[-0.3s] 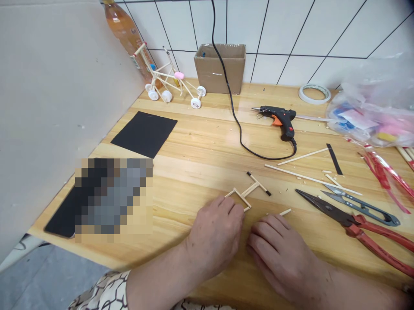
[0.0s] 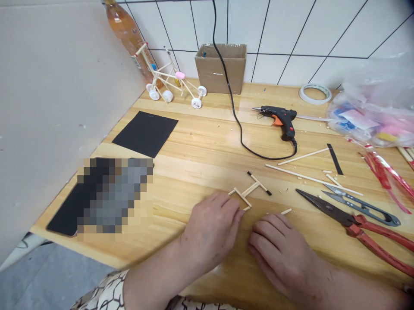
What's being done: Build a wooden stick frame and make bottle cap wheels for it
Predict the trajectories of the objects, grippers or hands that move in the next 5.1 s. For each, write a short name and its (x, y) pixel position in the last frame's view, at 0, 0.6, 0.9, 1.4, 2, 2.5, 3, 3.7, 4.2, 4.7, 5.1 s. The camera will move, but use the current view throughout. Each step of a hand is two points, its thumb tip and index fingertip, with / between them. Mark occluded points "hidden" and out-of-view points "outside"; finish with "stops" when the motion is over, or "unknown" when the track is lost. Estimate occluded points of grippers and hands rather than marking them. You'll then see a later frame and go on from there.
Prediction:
short wooden stick: (244, 210) (240, 214) (240, 213) (239, 214) (239, 214) (239, 215) (223, 190) (224, 193) stops
left hand: (237, 209)/(238, 217) (226, 219)/(228, 226) (227, 218)/(228, 226) (210, 210)/(212, 217) (214, 207)/(216, 214) (228, 219)/(225, 227) (217, 198)/(213, 204) (214, 198)/(216, 204) (213, 200)/(218, 204) (215, 199)/(221, 203) (210, 201)/(220, 199)
right hand: (259, 242)/(250, 245) (266, 218)/(252, 208) (263, 218)/(252, 209) (264, 221)/(252, 211) (261, 234)/(242, 218) (261, 233)/(247, 219) (263, 237)/(248, 224) stops

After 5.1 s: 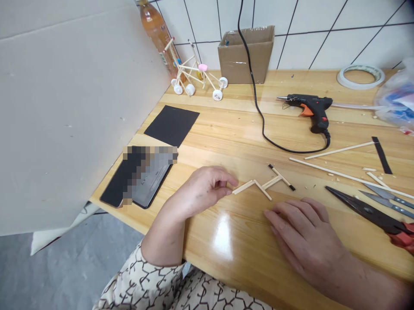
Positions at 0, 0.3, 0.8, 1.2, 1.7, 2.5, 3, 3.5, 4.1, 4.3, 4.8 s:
short wooden stick: (243, 186) (243, 186) (243, 186) (243, 185) (243, 186) (241, 183) (249, 193) (248, 190) stops
left hand: (230, 190)/(239, 189) (231, 190)/(243, 190) (231, 189)/(243, 190) (229, 188)/(244, 189) (230, 188)/(244, 189) (230, 186)/(232, 192) (238, 196)/(238, 201) (240, 192)/(238, 198) (240, 191)/(239, 196) (238, 191)/(237, 194) (231, 193)/(230, 197)
right hand: (282, 229)/(266, 216) (282, 230)/(266, 216) (282, 229)/(266, 217) (281, 228)/(266, 215) (282, 227)/(266, 215) (281, 228)/(266, 215) (283, 229)/(267, 216) (282, 229)/(266, 216) (278, 224)/(262, 208) stops

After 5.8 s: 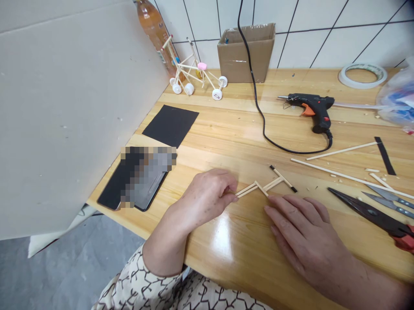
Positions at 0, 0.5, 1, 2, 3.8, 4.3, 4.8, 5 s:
red-handled long-nose pliers: (402, 232) (402, 232) (402, 232) (402, 232) outside outside (373, 230) (363, 225)
short wooden stick: (247, 192) (247, 192) (247, 192) (250, 190) (325, 241) (353, 218) (324, 198) (324, 197)
left hand: (234, 196)/(232, 197) (235, 197)/(230, 198) (235, 196)/(231, 198) (245, 196)/(243, 201) (343, 261)/(325, 244) (386, 227)/(343, 228) (337, 195)/(321, 206) (334, 195)/(323, 206)
right hand: (278, 226)/(266, 212) (280, 226)/(266, 211) (279, 226)/(266, 212) (282, 227)/(266, 211) outside outside (406, 277)/(352, 231) (388, 273)/(347, 222)

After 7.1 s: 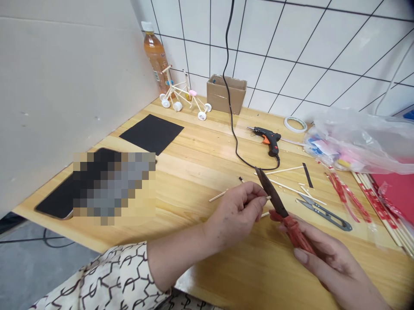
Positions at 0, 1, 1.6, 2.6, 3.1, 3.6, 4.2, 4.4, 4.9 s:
red-handled long-nose pliers: (288, 220) (290, 225) (292, 225) (294, 228) (293, 228) (292, 225) (289, 222) (286, 221) (293, 216)
short wooden stick: (267, 199) (271, 202) (273, 204) (275, 207) (274, 208) (271, 200) (272, 206) (273, 207) (285, 228)
left hand: (266, 199)/(270, 203) (270, 205)/(273, 206) (273, 206)/(276, 207) (273, 209)/(276, 211) (272, 208)/(272, 212) (275, 199)/(271, 207) (276, 205)/(276, 215) (278, 205)/(277, 216) (300, 228)/(283, 234)
right hand: (290, 249)/(280, 219) (287, 245)/(276, 211) (293, 251)/(284, 214) (295, 255)/(287, 216) (287, 245)/(277, 226) (294, 246)/(282, 244) (293, 244)/(275, 218) (291, 246)/(271, 218) (290, 239)/(279, 211)

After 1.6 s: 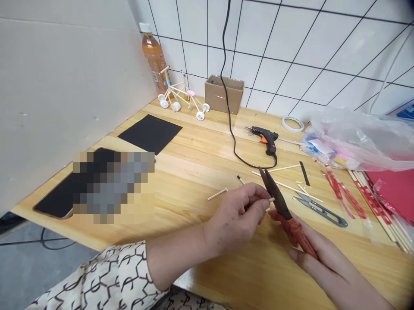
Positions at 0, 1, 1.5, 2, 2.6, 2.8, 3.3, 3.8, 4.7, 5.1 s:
red-handled long-nose pliers: (289, 221) (291, 224) (290, 224) (289, 222) (286, 219) (283, 218) (289, 212) (288, 216) (291, 222) (289, 221)
short wooden stick: (270, 201) (271, 203) (271, 204) (268, 197) (268, 203) (269, 204) (281, 223) (282, 227) (267, 197) (269, 200)
left hand: (269, 202)/(273, 203) (269, 205)/(272, 207) (269, 204)/(269, 208) (271, 195)/(268, 203) (273, 202)/(272, 211) (274, 201)/(274, 212) (294, 223)/(279, 230) (296, 226)/(281, 231) (268, 198)/(266, 205) (267, 203)/(267, 210)
right hand: (290, 247)/(281, 211) (292, 251)/(284, 212) (284, 241)/(274, 223) (290, 241)/(279, 240) (290, 240)/(273, 215) (287, 241)/(268, 214) (286, 234)/(276, 208) (285, 254)/(281, 241) (291, 251)/(278, 233) (288, 253)/(273, 226)

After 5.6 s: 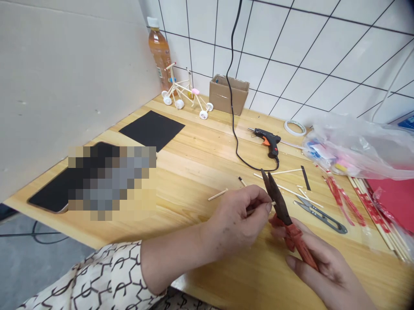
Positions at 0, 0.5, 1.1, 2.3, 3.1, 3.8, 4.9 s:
red-handled long-nose pliers: (289, 226) (286, 226) (287, 227) (306, 213) (330, 225) (302, 213) (331, 213)
left hand: (269, 208)/(272, 213) (270, 207)/(272, 212) (272, 208)/(272, 215) (277, 197)/(273, 205) (274, 204)/(265, 209) (283, 210)/(271, 216) (244, 198)/(244, 203)
right hand: (286, 255)/(272, 231) (284, 244)/(282, 216) (287, 243)/(275, 214) (299, 233)/(296, 212) (328, 246)/(322, 223) (296, 234)/(278, 210) (329, 232)/(321, 205)

